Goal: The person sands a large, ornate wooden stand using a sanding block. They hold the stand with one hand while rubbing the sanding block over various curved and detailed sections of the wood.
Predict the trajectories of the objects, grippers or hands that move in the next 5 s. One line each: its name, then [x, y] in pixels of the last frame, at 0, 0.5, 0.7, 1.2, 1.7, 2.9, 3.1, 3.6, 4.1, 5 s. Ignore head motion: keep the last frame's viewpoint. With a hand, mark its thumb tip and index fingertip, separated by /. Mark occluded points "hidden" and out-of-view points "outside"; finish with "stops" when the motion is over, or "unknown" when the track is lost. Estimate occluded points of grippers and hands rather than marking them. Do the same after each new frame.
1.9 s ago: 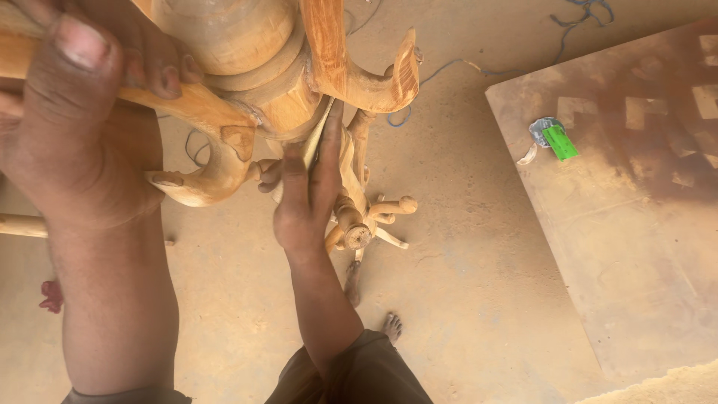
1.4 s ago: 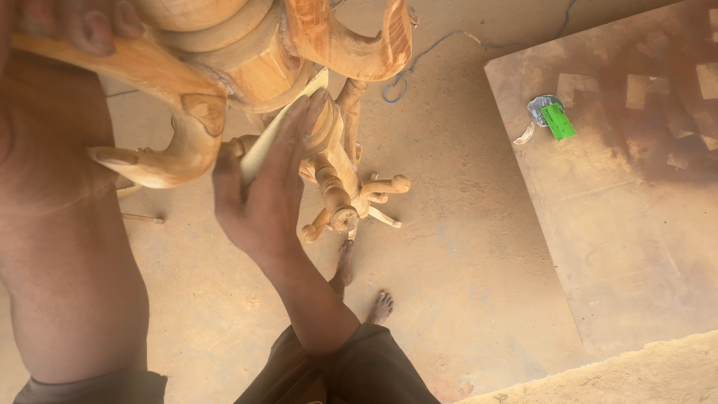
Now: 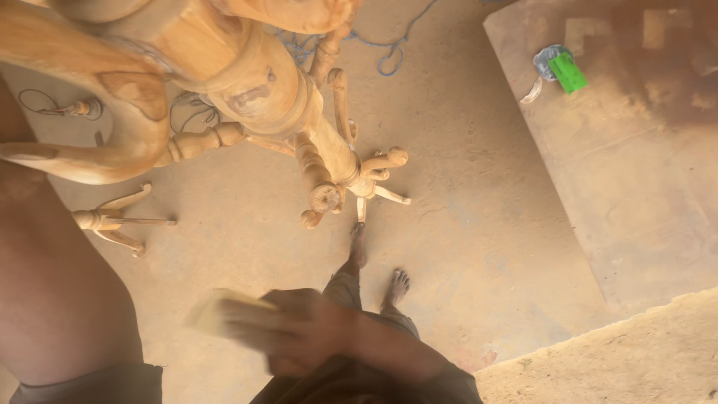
ornate wooden coat stand: [267, 95] [213, 82] [186, 76] [160, 48] [243, 72] [221, 50] [227, 56] [236, 50] [225, 53] [183, 95]
pale yellow sanding block: [230, 309] [288, 79] [304, 94] [315, 101] [311, 107] [290, 88] [300, 94] [320, 106] [290, 99] [338, 83]
left hand: outside/[8, 65] outside outside outside/[10, 59] outside outside outside outside outside outside
right hand: [265, 327]/[235, 298] [318, 143]/[294, 99] [338, 131]/[300, 99] [327, 120]/[302, 101] [312, 118]/[290, 109] [322, 108]/[291, 84] [314, 107]/[285, 81] [321, 124]/[298, 114] [298, 127]/[276, 114] [312, 109]/[284, 98]

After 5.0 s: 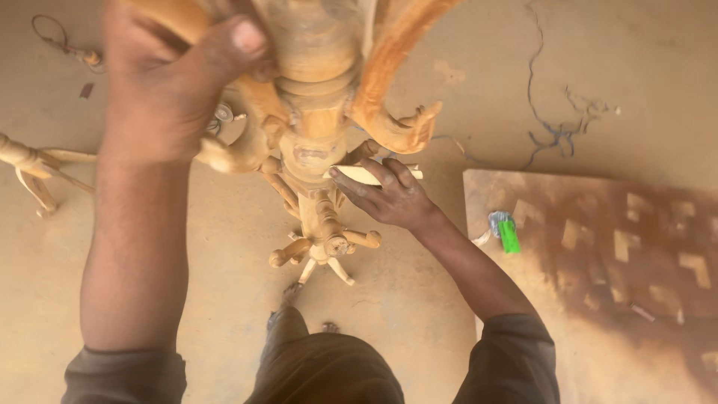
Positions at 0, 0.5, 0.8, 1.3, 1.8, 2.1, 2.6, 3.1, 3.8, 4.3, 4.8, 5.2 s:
ornate wooden coat stand: [312, 155] [253, 182] [255, 186] [257, 172] [254, 175] [269, 172] [263, 165] [257, 163] [264, 150] [284, 153] [285, 166] [302, 183]
pale yellow sanding block: [368, 174] [346, 153] [348, 160] [351, 168] [366, 165] [356, 156] [354, 163] [362, 179] [366, 184] [384, 187] [346, 213] [376, 170]
left hand: [251, 39]/[251, 42] [293, 17]/[289, 21] [311, 24]/[302, 24] [325, 28]/outside [312, 34]/[286, 25] [291, 27]/[298, 25] [284, 30]/[290, 19] [294, 34]/[285, 30] [288, 43]/[264, 58] [289, 58]/[262, 76] [279, 37]/[263, 52] [297, 52]/[273, 75]
right hand: [340, 181]/[326, 165] [354, 180]/[326, 166] [366, 179]/[326, 175] [374, 173]/[358, 167] [378, 170]/[375, 150] [355, 162]/[362, 131] [347, 180]/[357, 147] [366, 149]/[364, 117] [352, 152]/[351, 112] [375, 206]/[387, 152] [364, 239]/[339, 188] [368, 164]/[361, 122]

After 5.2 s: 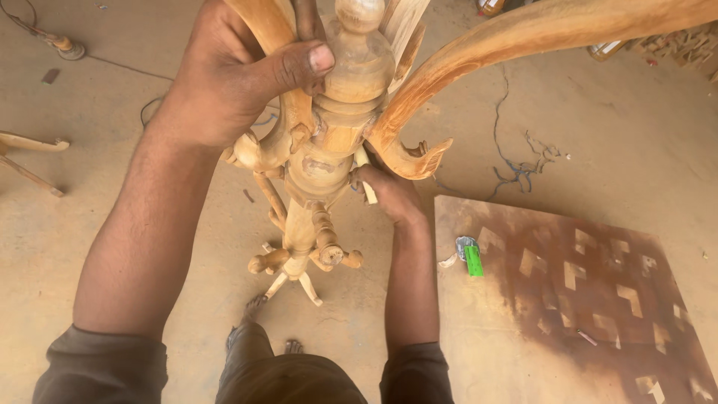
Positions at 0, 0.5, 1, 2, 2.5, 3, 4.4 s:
ornate wooden coat stand: [317, 168] [306, 157] [313, 171] hidden hidden [361, 175] [348, 171]
pale yellow sanding block: [366, 177] [373, 178] [348, 207] [360, 193] [375, 211] [358, 211] [339, 195]
left hand: [330, 54]/[305, 71] [328, 44]/[310, 57] [315, 68]/[314, 77] unknown
right hand: [359, 171]/[355, 133] [370, 178]/[368, 164] [342, 237]/[355, 185] [358, 173]/[357, 161] [360, 221]/[379, 181] [350, 233]/[362, 198] [339, 231]/[346, 198]

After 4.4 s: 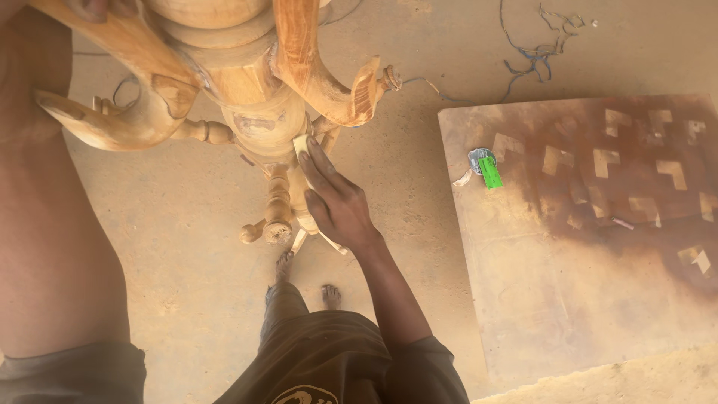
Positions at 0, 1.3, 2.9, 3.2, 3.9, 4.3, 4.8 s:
ornate wooden coat stand: [264, 126] [333, 182] hidden hidden [327, 188] [372, 182] [387, 166]
pale yellow sanding block: [302, 148] [317, 204] hidden hidden [407, 237] [375, 170] [361, 141]
left hand: outside [337, 71]/[312, 79] unknown
right hand: [314, 187]/[310, 149] [323, 202]/[356, 163] [310, 213]/[345, 183] [323, 173]/[344, 155] [398, 255]/[417, 207] [374, 197]/[359, 168] [372, 156]/[352, 153]

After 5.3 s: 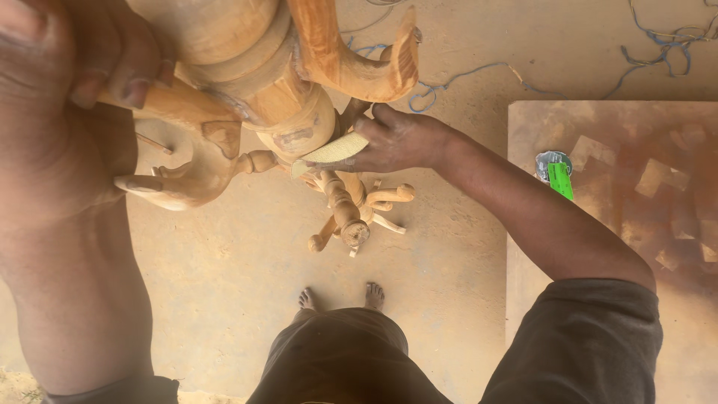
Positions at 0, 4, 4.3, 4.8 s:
ornate wooden coat stand: [297, 129] [324, 89] [335, 78] [303, 98]
pale yellow sanding block: [333, 150] [370, 191] [392, 177] [362, 199]
left hand: [133, 40]/[133, 57] [602, 11]/[521, 54] [589, 21]/[512, 62] [590, 49]/[540, 59]
right hand: [356, 134]/[315, 163] [356, 210]/[361, 166] [385, 178]/[420, 152] [361, 176]/[382, 154]

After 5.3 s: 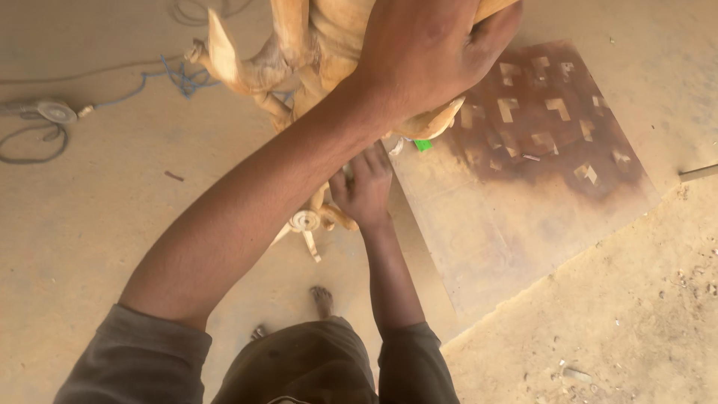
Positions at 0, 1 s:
right hand: [333, 166]/[339, 147] [341, 152]/[347, 138]

